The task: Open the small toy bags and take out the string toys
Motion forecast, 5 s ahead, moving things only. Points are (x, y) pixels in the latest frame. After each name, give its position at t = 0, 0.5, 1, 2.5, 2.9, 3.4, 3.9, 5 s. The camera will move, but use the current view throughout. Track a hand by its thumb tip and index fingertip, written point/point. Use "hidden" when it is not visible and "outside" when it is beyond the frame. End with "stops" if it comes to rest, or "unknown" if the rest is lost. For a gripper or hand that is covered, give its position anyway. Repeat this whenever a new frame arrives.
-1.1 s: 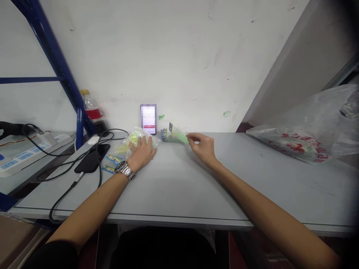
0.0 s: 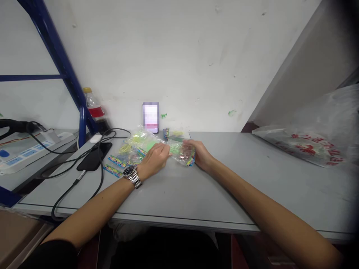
clear toy bag with colorful header: (181, 152) (183, 152) (181, 156) (183, 149) (183, 150) (187, 151) (185, 152) (191, 153)
left hand: (170, 153)/(167, 157) (173, 151)/(165, 153) (170, 151)/(166, 153) (165, 142)/(163, 148) (170, 150)/(167, 150) (167, 154)/(169, 150) (173, 150)/(169, 144) (162, 144)/(165, 144)
right hand: (183, 139)/(185, 147) (179, 147)/(185, 148) (177, 149)/(181, 152) (183, 145)/(186, 146) (182, 144)/(185, 145) (185, 147)/(187, 146) (183, 149)/(184, 148) (190, 153)/(192, 152)

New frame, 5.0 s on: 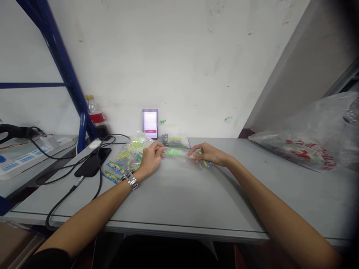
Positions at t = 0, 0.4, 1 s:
clear toy bag with colorful header: (189, 158) (194, 161) (203, 159)
right hand: (189, 157)/(190, 157) (191, 160)/(193, 159) (200, 156)/(202, 154)

